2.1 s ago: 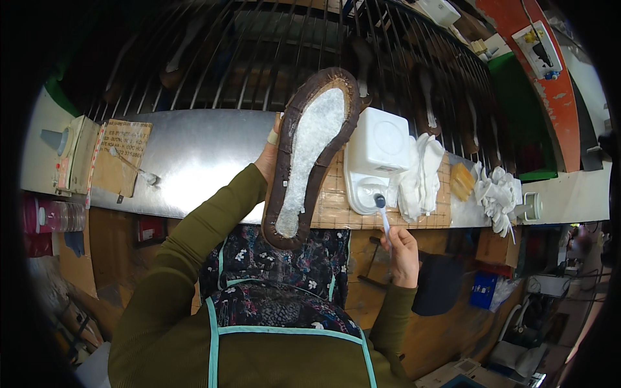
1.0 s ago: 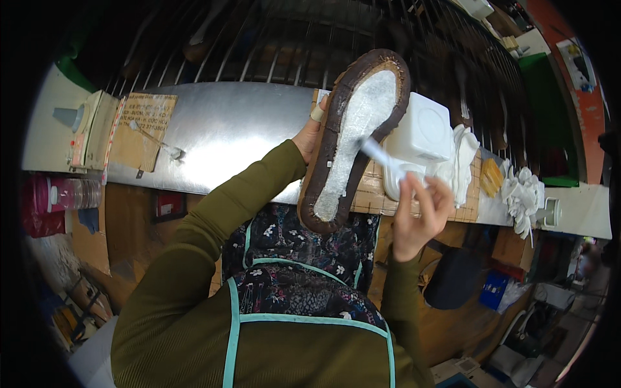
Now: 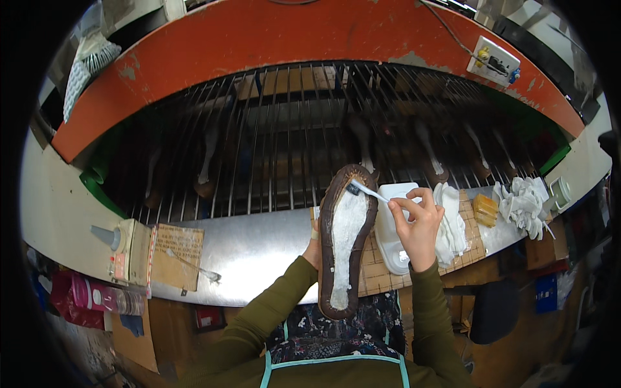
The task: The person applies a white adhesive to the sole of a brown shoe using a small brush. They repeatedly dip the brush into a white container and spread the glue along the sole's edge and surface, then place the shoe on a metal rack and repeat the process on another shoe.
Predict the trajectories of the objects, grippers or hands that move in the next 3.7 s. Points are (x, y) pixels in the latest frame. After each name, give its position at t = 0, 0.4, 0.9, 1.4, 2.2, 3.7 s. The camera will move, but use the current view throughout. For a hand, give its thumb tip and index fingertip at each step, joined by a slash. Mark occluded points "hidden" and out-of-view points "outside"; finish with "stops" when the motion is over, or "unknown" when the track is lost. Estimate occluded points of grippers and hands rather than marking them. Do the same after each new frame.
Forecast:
small white glue brush: (376, 196) (375, 266) (412, 264) (421, 268) (421, 268) (416, 265)
brown suede shoe: (344, 240) (339, 239) (307, 229) (270, 162) (263, 153) (263, 153)
brown suede shoe: (362, 142) (362, 142) (362, 142) (362, 142) (359, 146) (279, 268)
left hand: (319, 214)/(343, 214) (322, 218)/(342, 217) (289, 217)/(308, 211) (258, 173)/(272, 169) (317, 198)/(339, 191) (268, 301)/(297, 267)
right hand: (391, 205)/(395, 202) (391, 271)/(395, 262) (422, 274)/(428, 261) (445, 277)/(461, 259) (350, 161)/(365, 136) (413, 267)/(419, 259)

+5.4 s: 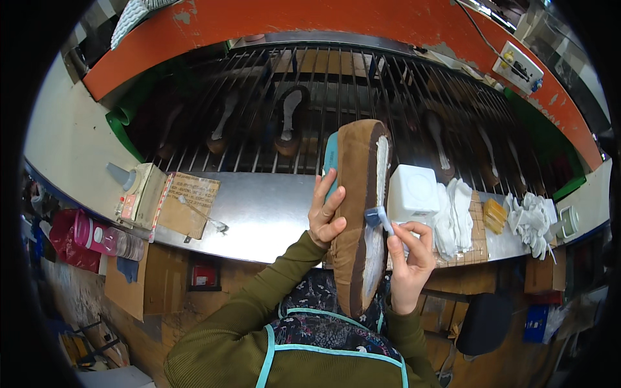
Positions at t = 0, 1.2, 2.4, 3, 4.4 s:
small white glue brush: (388, 227) (397, 200) (403, 201) (408, 204) (398, 227)
brown suede shoe: (359, 215) (362, 206) hidden (372, 209) (364, 206)
left hand: (342, 222)/(344, 197) (351, 208)/(349, 202) unknown
right hand: (388, 237)/(392, 223) (404, 208)/(404, 196) (411, 215)/(415, 201) (412, 222)/(413, 211) (405, 237)/(407, 224)

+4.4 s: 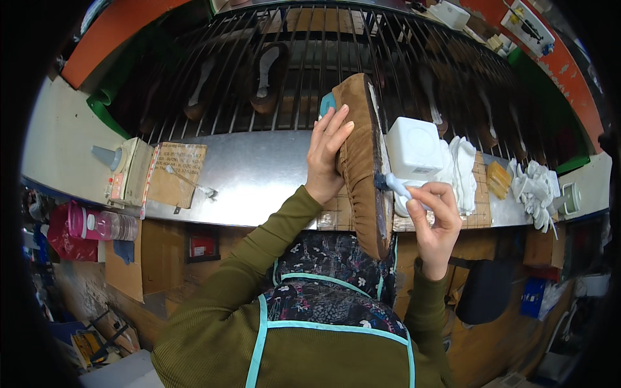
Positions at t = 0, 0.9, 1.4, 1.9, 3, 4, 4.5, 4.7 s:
small white glue brush: (401, 189) (424, 187) (413, 163) (378, 143) (379, 160) (428, 211) (417, 180) (394, 169)
brown suede shoe: (363, 165) (380, 155) (373, 156) (364, 175) (360, 198) (320, 182) (359, 181) (352, 179)
left hand: (365, 158)/(354, 126) (374, 145)/(363, 96) (369, 175)/(364, 108) (353, 236)/(376, 181) (346, 266)/(375, 231) (283, 140)/(335, 145) (341, 170)/(353, 146) (340, 183)/(346, 148)
right hand: (408, 200)/(411, 186) (425, 193)/(426, 179) (409, 167)/(414, 148) (385, 139)/(380, 114) (384, 159)/(383, 144) (435, 215)/(431, 221) (423, 192)/(429, 183) (404, 182)/(407, 173)

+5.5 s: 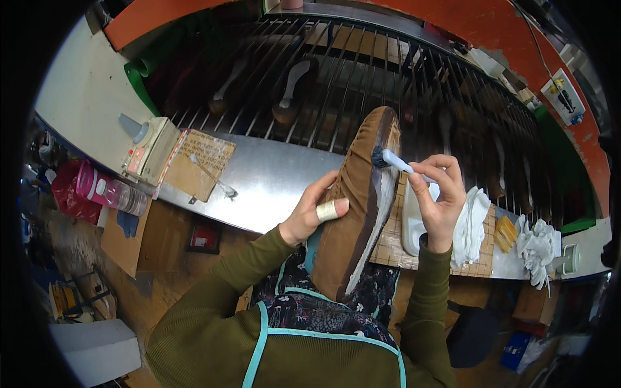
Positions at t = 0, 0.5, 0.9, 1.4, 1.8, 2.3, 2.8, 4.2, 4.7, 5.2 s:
small white glue brush: (402, 165) (396, 191) (395, 211) (407, 183) (376, 240) (385, 206) (379, 238) (370, 240) (295, 241) (360, 218)
brown suede shoe: (357, 206) (351, 215) (353, 219) (358, 222) (345, 212) (347, 213) (349, 205) (327, 229) (269, 272) (304, 255)
left hand: (347, 203)/(357, 173) (343, 189)/(361, 173) (347, 187)/(366, 175) (338, 185)/(364, 182) (331, 191)/(343, 175) (340, 196)/(349, 176) (343, 181)/(350, 167) (352, 178)/(370, 190) (324, 281)/(342, 257) (321, 209)/(348, 214)
right hand: (411, 173)/(414, 164) (408, 197)/(411, 187) (406, 216)/(408, 206) (412, 204)/(413, 195) (382, 249)/(385, 240) (393, 219)/(399, 210) (385, 246)/(388, 237) (379, 241)/(381, 229) (308, 233)/(300, 219) (383, 216)/(378, 202)

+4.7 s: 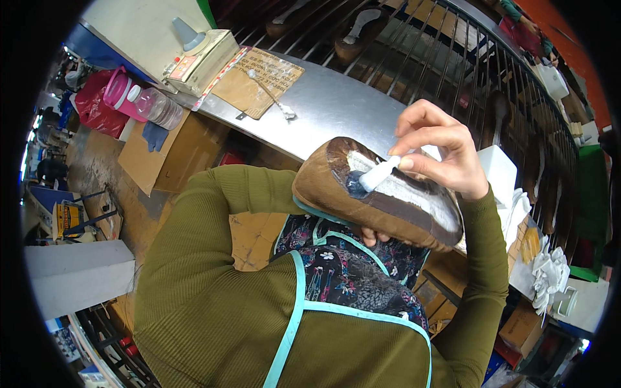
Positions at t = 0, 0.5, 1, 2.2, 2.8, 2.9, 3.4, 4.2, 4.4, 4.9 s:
small white glue brush: (380, 174) (448, 169) (447, 168) (498, 219) hidden hidden hidden hidden (496, 240) (476, 233)
brown suede shoe: (376, 194) (391, 191) (432, 141) (427, 74) (426, 63) stops
brown suede shoe: (498, 116) (498, 116) (498, 116) (498, 116) hidden hidden hidden (421, 178) (414, 146) (436, 115)
left hand: (396, 227)/(412, 208) (401, 152)/(419, 167) (398, 108)/(421, 117) (405, 82)/(413, 84) (443, 133)/(463, 145) (446, 127)/(466, 137) (453, 128)/(470, 139) (404, 225)/(429, 206) (381, 201)/(413, 174) (354, 101)/(392, 65)
right hand: (398, 168)/(392, 151) (470, 174)/(469, 159) (450, 184)/(460, 173) (496, 226)/(499, 224) (487, 139)/(491, 130) (478, 137)/(484, 131) (490, 115)/(492, 116) (507, 236)/(497, 227) (495, 250)/(491, 248) (477, 238)/(478, 239)

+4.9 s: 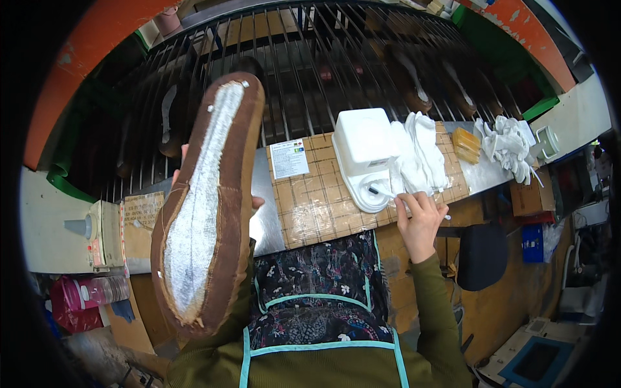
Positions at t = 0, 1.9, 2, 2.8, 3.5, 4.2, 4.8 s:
small white glue brush: (396, 197) (344, 134) (345, 137) (332, 198) (336, 233) (354, 238) (342, 207)
brown suede shoe: (209, 204) (302, 213) (303, 213) (287, 184) (293, 178) stops
left hand: (178, 223)/(192, 152) (296, 209)/(285, 215) (296, 208)/(285, 214) (280, 182)/(267, 183) (287, 172)/(268, 169) (278, 166)/(275, 160) (281, 169)/(284, 157)
right hand: (400, 200)/(402, 199) (360, 140)/(357, 125) (360, 145)/(357, 130) (348, 201)/(343, 188) (347, 233)/(348, 220) (361, 245)/(357, 231) (356, 219)/(354, 205)

